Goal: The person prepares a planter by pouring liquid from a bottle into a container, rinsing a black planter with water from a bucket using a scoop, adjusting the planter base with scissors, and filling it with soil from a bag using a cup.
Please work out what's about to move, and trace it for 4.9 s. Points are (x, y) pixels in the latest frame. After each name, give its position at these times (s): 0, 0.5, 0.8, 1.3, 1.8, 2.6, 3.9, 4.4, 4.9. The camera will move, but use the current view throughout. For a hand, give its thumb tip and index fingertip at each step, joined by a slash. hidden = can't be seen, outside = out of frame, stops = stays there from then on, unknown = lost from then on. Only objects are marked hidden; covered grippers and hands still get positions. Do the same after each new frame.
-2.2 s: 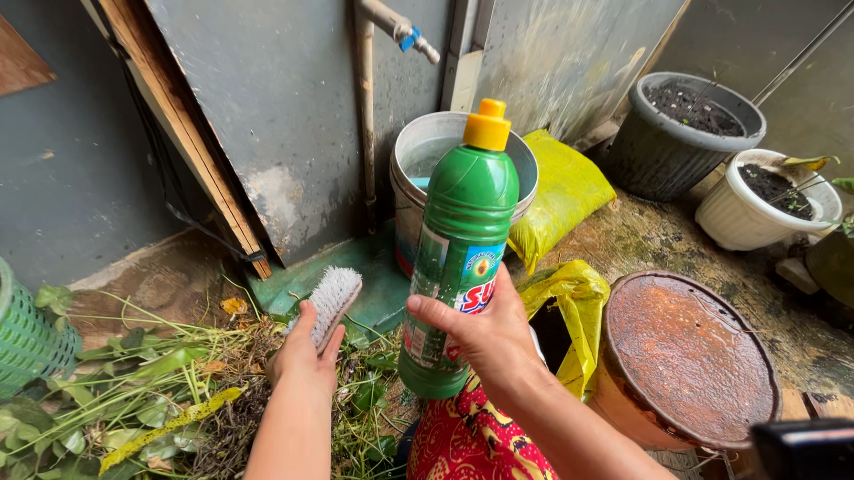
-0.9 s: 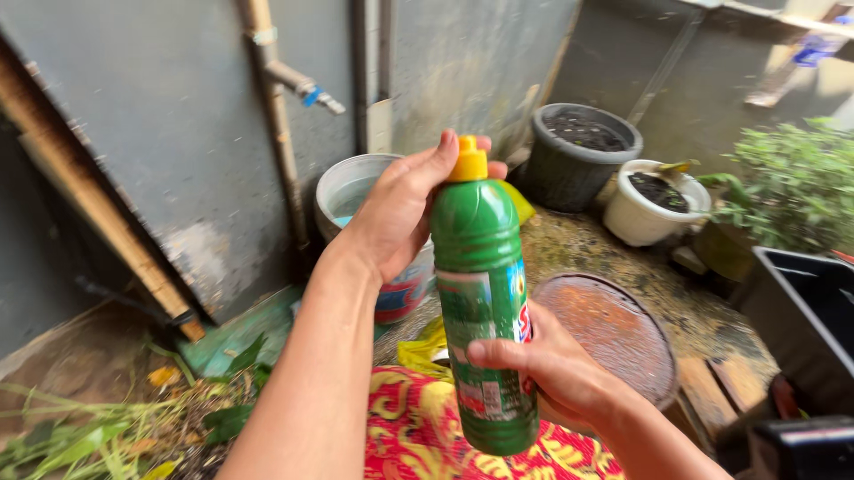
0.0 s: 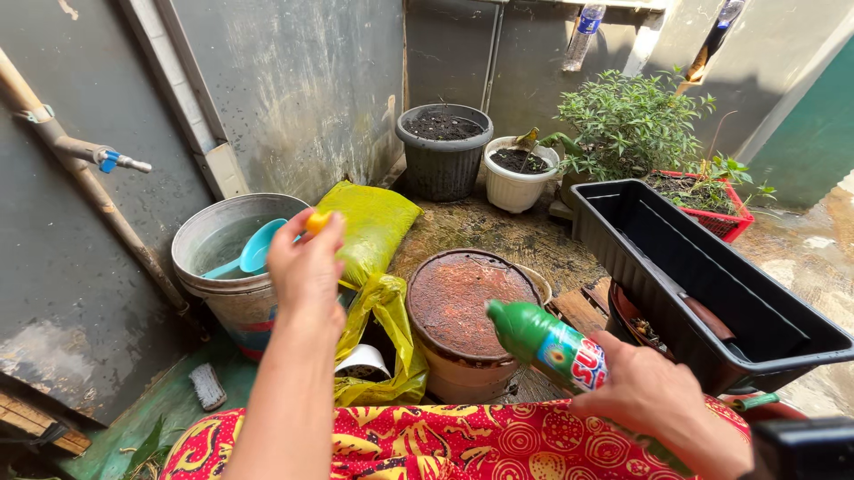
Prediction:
green cleaner bottle: (576, 367) (535, 318) (527, 329) (538, 338) (597, 356) (519, 329) (593, 358) (588, 383) (633, 380)
yellow bottle cap: (319, 223) (270, 261) (263, 264) (295, 263) (301, 272) (324, 281) (356, 272) (366, 273) (377, 271)
left hand: (338, 217)/(315, 210) (290, 250)/(269, 253) (282, 253)/(262, 255) (316, 253)/(297, 255) (322, 261)/(304, 262) (324, 266)/(316, 263) (366, 258)/(353, 258) (378, 259)/(364, 259) (387, 258)/(374, 259)
right hand: (580, 410)/(595, 336) (533, 357)/(539, 317) (534, 373)/(538, 331) (542, 380)/(548, 335) (597, 399)/(608, 357) (517, 362)/(538, 327) (576, 377)/(608, 356) (586, 423)/(592, 384) (624, 415)/(641, 366)

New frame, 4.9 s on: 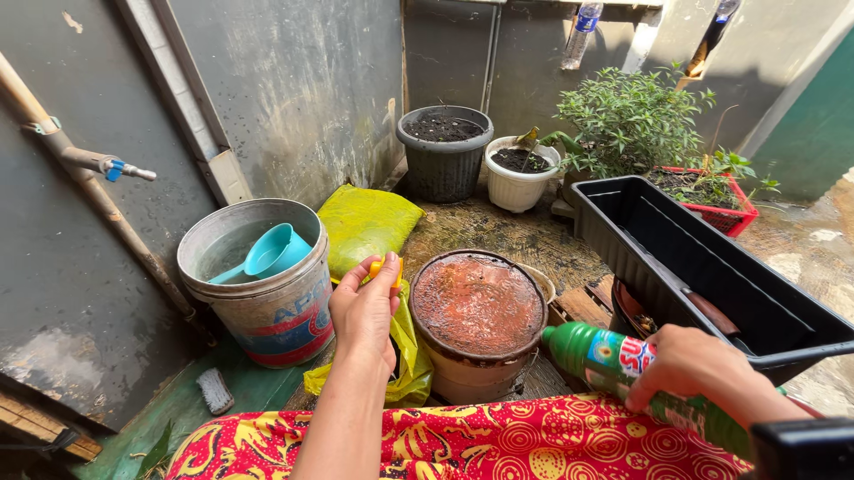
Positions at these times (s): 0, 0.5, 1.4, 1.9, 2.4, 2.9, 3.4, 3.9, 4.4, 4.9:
green cleaner bottle: (643, 376) (574, 342) (505, 322) (470, 310) (279, 290) (189, 352) (140, 380) (169, 409) (180, 404) (180, 404)
yellow bottle cap: (383, 271) (394, 263) (429, 210) (367, 205) (180, 228) (111, 321) (122, 379) (143, 389) (144, 385) (144, 380)
turquoise water scoop: (275, 252) (275, 252) (275, 252) (275, 252) (275, 252) (275, 252) (275, 252) (284, 242) (256, 250) (237, 233)
left hand: (392, 257)/(380, 259) (395, 249)/(387, 252) (463, 207)/(448, 193) (427, 184)/(385, 150) (202, 232)/(188, 221) (119, 308)/(120, 300) (136, 375)/(116, 366) (154, 385)/(135, 383) (140, 369)/(98, 366) (232, 299)/(227, 290)
right hand: (635, 411)/(652, 361) (559, 381)/(585, 326) (479, 370)/(507, 287) (449, 377)/(464, 286) (276, 364)/(290, 279) (201, 383)/(186, 327) (228, 249)/(225, 275) (250, 252)/(241, 263) (261, 277)/(275, 275) (261, 230)/(264, 241)

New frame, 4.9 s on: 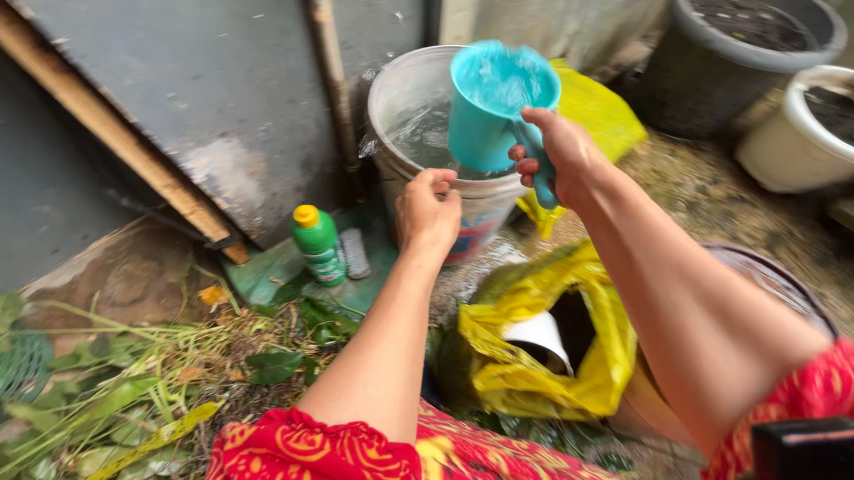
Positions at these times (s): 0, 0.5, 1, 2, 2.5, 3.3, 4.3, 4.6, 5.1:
turquoise water scoop: (500, 107) (801, 233) outside outside outside outside (577, 124) (505, 152) (613, 199)
left hand: (450, 191)/(448, 176) (612, 298)/(589, 297) (614, 286)/(605, 284) (733, 380)/(729, 322) (711, 406)/(706, 409) outside/(820, 478) (561, 146)/(555, 164) (532, 133)/(526, 148) outside
right hand: (528, 115)/(523, 132) (823, 294)/(834, 317) outside outside outside outside (700, 397)/(692, 391) (709, 356)/(696, 353) (707, 357)/(707, 350)

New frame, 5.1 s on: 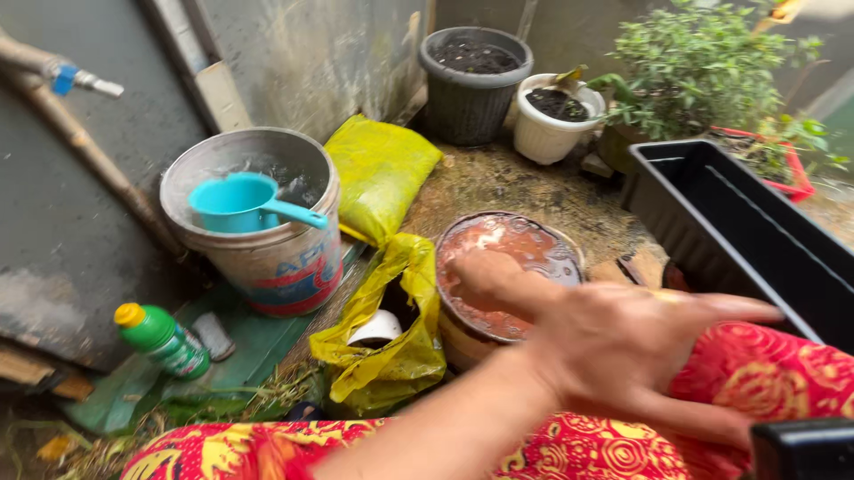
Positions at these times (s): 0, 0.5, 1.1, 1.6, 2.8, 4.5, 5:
turquoise water scoop: (237, 204) (237, 204) (237, 204) (237, 204) (237, 204) (255, 169) (243, 186)
black rectangular planter: (741, 240) (741, 240) (764, 252) (553, 220) (532, 245) stops
left hand: (734, 435)/(745, 316) (567, 370)/(563, 292) (436, 354)/(439, 346) (472, 381)/(470, 369) (328, 221)/(325, 223) (234, 182)/(247, 191) unknown
right hand: (455, 286)/(459, 281) (497, 284)/(502, 284) (768, 318)/(777, 292) (622, 302)/(624, 283) (465, 353)/(455, 345) (442, 341)/(440, 338) (427, 368)/(425, 366)

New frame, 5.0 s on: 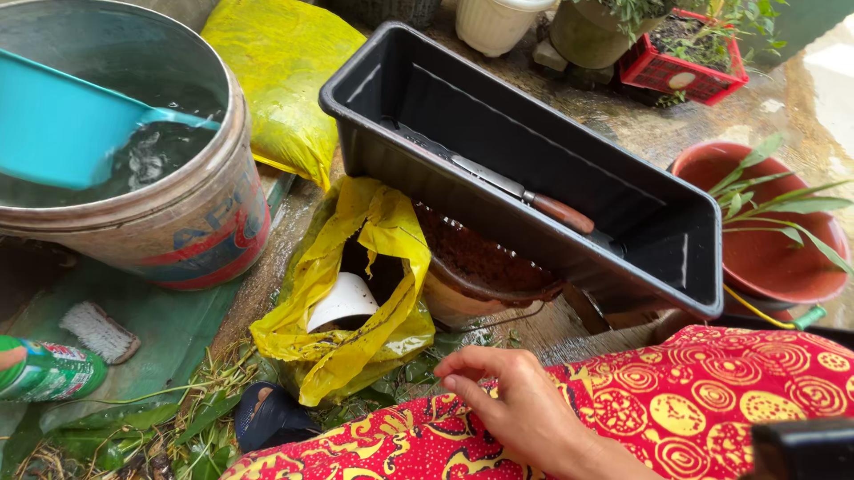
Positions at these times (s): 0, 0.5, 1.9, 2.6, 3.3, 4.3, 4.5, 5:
green cleaner bottle: hidden (60, 380) (111, 328) (592, 341) (656, 357) (631, 262) (670, 295) (740, 316)
black rectangular planter: (523, 173) (523, 174) (782, 188) stops
right hand: (451, 382)/(443, 373) (598, 228)/(567, 234) (689, 231)/(662, 231) (646, 457)/(676, 319) (705, 458)/(704, 323) (645, 314)/(611, 238) (691, 343)/(637, 267) (743, 349)/(686, 280)

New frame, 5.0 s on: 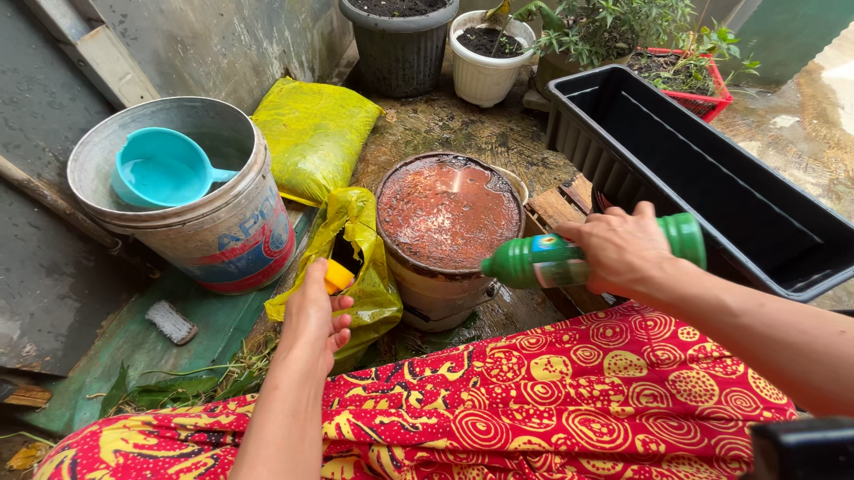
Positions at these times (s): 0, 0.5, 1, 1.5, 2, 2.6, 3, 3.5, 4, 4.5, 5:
green cleaner bottle: (591, 253) (546, 199) (617, 277) (528, 265) (448, 271) (344, 256) (246, 270) (123, 321) (128, 333) (131, 357) (133, 351)
yellow bottle cap: (336, 277) (356, 266) (389, 254) (405, 232) (361, 223) (261, 204) (144, 241) (35, 288) (82, 317) (88, 323) (94, 329)
left hand: (319, 262)/(346, 282) (349, 255)/(357, 268) (387, 244)/(388, 253) (404, 219)/(415, 222) (390, 228)/(383, 177) (261, 211)/(272, 190) (148, 221)/(172, 215) (66, 268)/(69, 263) (105, 309)/(83, 307) (96, 340)/(92, 332) (106, 336)/(108, 318)
right hand: (598, 279)/(557, 234) (546, 237)/(527, 189) (612, 317)/(594, 249) (526, 325)/(531, 225) (469, 336)/(470, 235) (369, 328)/(369, 227) (284, 332)/(275, 232) (156, 329)/(170, 259) (251, 282)/(258, 277) (302, 272)/(307, 268) (304, 280)/(308, 276)

